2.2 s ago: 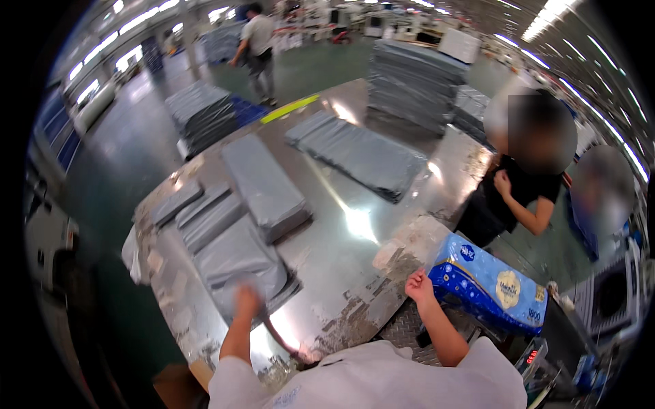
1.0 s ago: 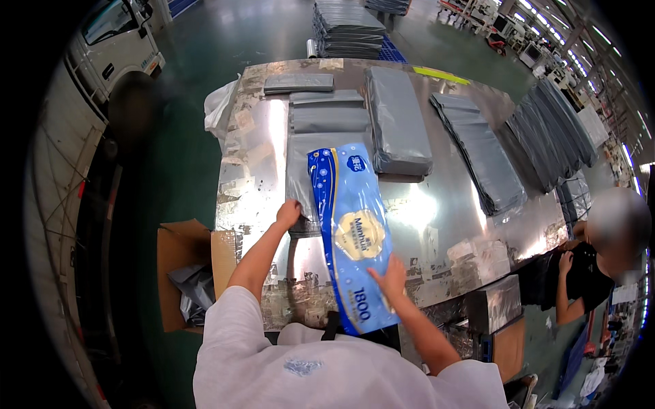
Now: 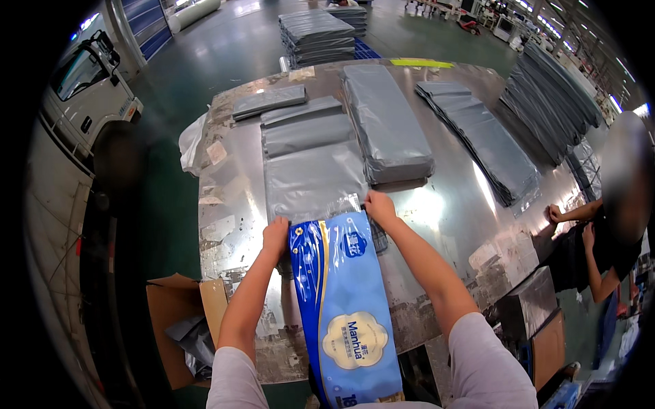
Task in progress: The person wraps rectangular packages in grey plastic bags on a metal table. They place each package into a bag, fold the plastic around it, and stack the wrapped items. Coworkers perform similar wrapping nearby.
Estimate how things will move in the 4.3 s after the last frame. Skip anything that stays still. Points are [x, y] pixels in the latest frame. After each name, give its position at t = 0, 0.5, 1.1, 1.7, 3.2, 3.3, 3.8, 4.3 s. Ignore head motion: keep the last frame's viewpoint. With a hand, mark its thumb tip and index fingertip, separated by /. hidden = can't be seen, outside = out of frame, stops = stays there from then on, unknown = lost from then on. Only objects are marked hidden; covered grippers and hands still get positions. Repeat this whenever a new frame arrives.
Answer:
blue tissue pack: [346, 312] [346, 312] [350, 341] hidden hidden hidden hidden hidden
grey plastic bag: [315, 182] [317, 189] [332, 252] [334, 226] [331, 228] [332, 223] [330, 204] [337, 191]
left hand: [289, 232]/[287, 225] [284, 233]/[285, 239] [303, 344]/[302, 346] [311, 343]/[307, 346] [298, 335]/[312, 323] [306, 339]/[325, 330] [296, 282]/[301, 287] [311, 262]/[313, 251]
right hand: [370, 204]/[370, 202] [373, 229]/[374, 230] [391, 335]/[394, 335] [397, 335]/[403, 332] [405, 316]/[386, 312] [403, 319]/[386, 317] [380, 263]/[380, 270] [399, 247]/[388, 241]

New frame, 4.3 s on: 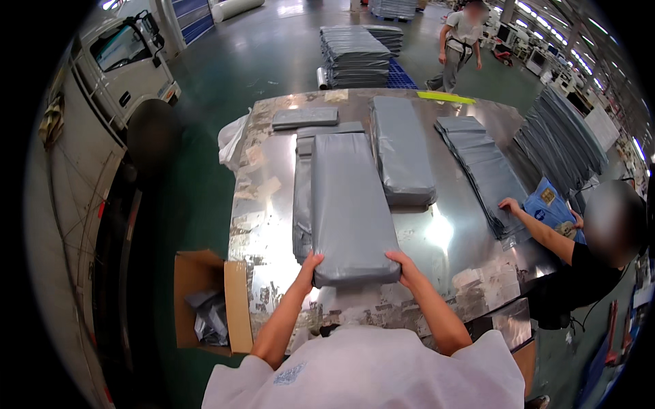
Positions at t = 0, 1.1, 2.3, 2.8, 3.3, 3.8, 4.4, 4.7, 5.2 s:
grey plastic bag: [350, 207] [405, 139] stops
left hand: [322, 257]/[325, 250] [318, 253]/[318, 235] [314, 252]/[318, 236] [307, 248]/[314, 228] [317, 244]/[320, 233] [345, 248]/[348, 237] [345, 249]/[347, 237] [338, 250]/[339, 239] [316, 251]/[317, 241]
right hand: [389, 256]/[383, 250] [406, 302]/[406, 302] [411, 297]/[397, 316] [411, 302]/[396, 315] [407, 320]/[399, 325] [403, 325]/[398, 325] [403, 326]/[399, 325] [400, 323]/[402, 324] outside

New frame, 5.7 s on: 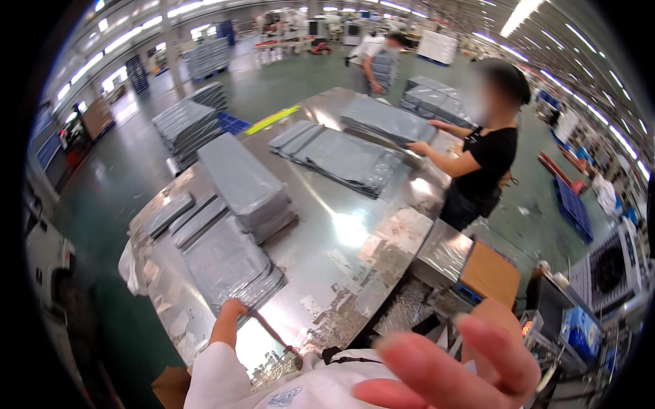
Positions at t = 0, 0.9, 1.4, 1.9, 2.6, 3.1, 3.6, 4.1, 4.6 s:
left hand: [244, 313]/[239, 308] [241, 315]/[237, 307] [239, 315]/[232, 307] [239, 313]/[233, 306] [239, 317]/[232, 306] [243, 318]/[229, 297] stops
right hand: [381, 408]/[326, 396] [447, 263]/[448, 258] [479, 300]/[485, 307] [407, 359]/[405, 363] [403, 362]/[403, 361] [405, 359]/[403, 356] [403, 360]/[402, 357] [401, 363]/[399, 359] [400, 349]/[402, 350]

